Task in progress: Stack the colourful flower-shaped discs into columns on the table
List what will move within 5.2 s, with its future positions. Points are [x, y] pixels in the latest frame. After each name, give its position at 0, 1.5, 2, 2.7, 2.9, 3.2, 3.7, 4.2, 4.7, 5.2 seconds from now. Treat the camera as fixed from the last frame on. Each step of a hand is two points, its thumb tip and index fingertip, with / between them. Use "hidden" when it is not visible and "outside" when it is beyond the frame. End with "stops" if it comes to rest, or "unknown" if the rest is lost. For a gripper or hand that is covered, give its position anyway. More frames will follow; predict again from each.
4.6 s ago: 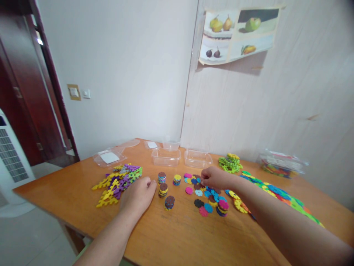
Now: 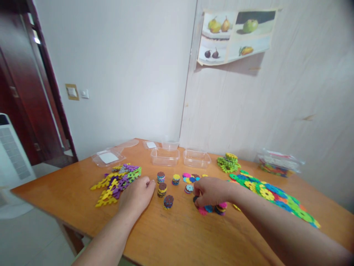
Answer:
black flower disc: [196, 199] [189, 188] [189, 188] hidden hidden hidden hidden hidden hidden hidden
pink flower disc: [202, 211] [197, 206] [197, 209] [191, 187] [189, 187] [189, 187] [189, 187] [189, 187] hidden hidden
black flower disc: [200, 203] [200, 203] [200, 203] [200, 203] [200, 203] [200, 203] [200, 203] [198, 203] [190, 185] [190, 187]
right hand: [200, 206]/[200, 200] [203, 213]/[201, 210] [204, 216]/[202, 211] [193, 184]/[193, 184] [197, 183]/[195, 181] [197, 186]/[193, 182] [201, 198]/[200, 193] [202, 206]/[201, 203] [195, 186]/[194, 185] [206, 205]/[205, 199]

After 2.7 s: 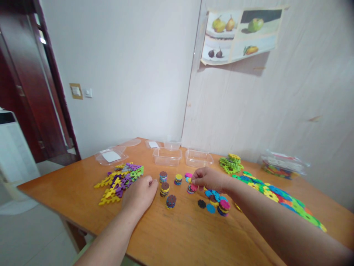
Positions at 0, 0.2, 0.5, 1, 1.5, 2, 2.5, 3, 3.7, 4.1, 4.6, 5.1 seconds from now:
black flower disc: [202, 204] [202, 204] [202, 204] [202, 204] [200, 203] [193, 185] [193, 187] [193, 187] [193, 187] hidden hidden hidden
blue flower disc: [211, 208] [211, 208] [211, 208] [211, 208] [211, 208] [211, 208] [211, 208] [209, 206] [207, 203] [194, 186] [193, 187] [191, 188]
right hand: [195, 185]/[196, 185] [200, 183]/[198, 182] [199, 187]/[196, 182] [203, 198]/[203, 193] [205, 207]/[204, 203] [198, 186]/[196, 185] [208, 206]/[208, 200] [214, 210]/[210, 207] [215, 211]/[207, 204] [199, 185]/[197, 183] [199, 186]/[196, 184] [196, 188]/[190, 182]

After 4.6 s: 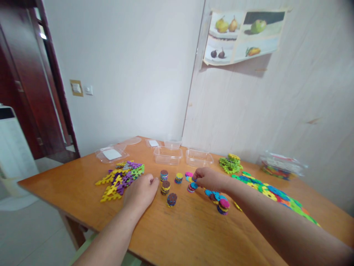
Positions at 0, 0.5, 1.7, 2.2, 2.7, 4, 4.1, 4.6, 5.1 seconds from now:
blue flower disc: hidden hidden hidden hidden hidden [193, 176] [190, 180] [188, 183] [189, 183]
left hand: [156, 179]/[151, 190] [156, 179]/[151, 190] [156, 178]/[149, 189] [155, 176]/[147, 187] [177, 154]/[170, 159] [189, 182]/[190, 178] [186, 186]/[187, 184] [186, 189]/[188, 187] [188, 189]/[191, 182]
right hand: [199, 184]/[196, 183] [196, 186]/[191, 181] [237, 207]/[249, 220] [235, 239]/[241, 249] [233, 238]/[239, 246] [234, 236]/[240, 244] stops

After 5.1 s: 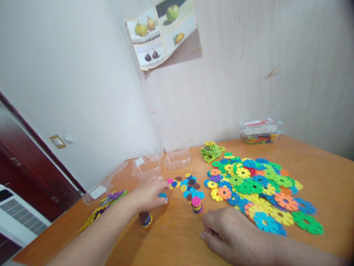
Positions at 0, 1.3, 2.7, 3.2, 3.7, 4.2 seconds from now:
yellow flower disc: [170, 187] [165, 189] [162, 195] stops
dark blue flower disc: [174, 184] [174, 184] [174, 184] [174, 184] [174, 180] [155, 184]
left hand: [165, 201]/[169, 192] [163, 189]/[163, 186] [163, 204]/[167, 193] [166, 184]/[169, 180] [170, 186]/[173, 183] [152, 190]/[155, 185]
right hand: [208, 235]/[216, 241] [208, 236]/[216, 242] [209, 235]/[218, 242] [213, 238]/[218, 243] [215, 234]/[222, 239] [216, 236]/[223, 240]

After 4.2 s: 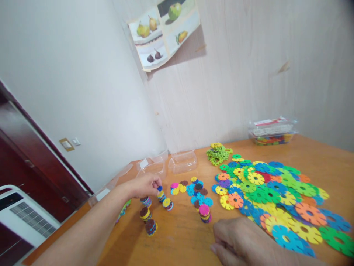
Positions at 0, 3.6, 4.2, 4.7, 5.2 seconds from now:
yellow flower disc: hidden [175, 194] [171, 185] [167, 186] [168, 186]
left hand: [157, 195]/[160, 190] [171, 191]/[171, 188] [169, 190]/[171, 185] [163, 191]/[165, 186] [164, 192]/[166, 187]
right hand: [229, 252]/[237, 259] [218, 244]/[237, 257] [219, 242]/[238, 257] stops

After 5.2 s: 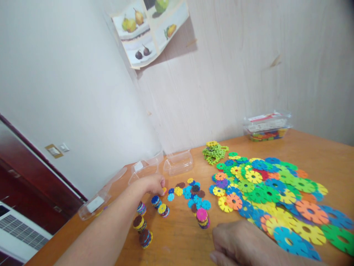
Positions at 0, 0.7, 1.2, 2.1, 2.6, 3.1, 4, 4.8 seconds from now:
light blue flower disc: [170, 197] [171, 198] [164, 187] [163, 190] [163, 191] hidden hidden hidden
dark blue flower disc: [171, 191] [171, 191] [171, 191] [172, 190] [170, 189] [163, 191] stops
left hand: [160, 196]/[162, 191] [171, 200]/[170, 198] [164, 188]/[163, 187] [169, 194]/[171, 189] [169, 189]/[170, 186] [160, 189]/[161, 187] [168, 189]/[160, 190] [114, 182]/[121, 190]
right hand: [221, 252]/outside [218, 254]/outside [217, 251]/[239, 265] [217, 253]/outside [216, 253]/outside [215, 254]/outside [224, 262]/outside [218, 250]/[232, 261]

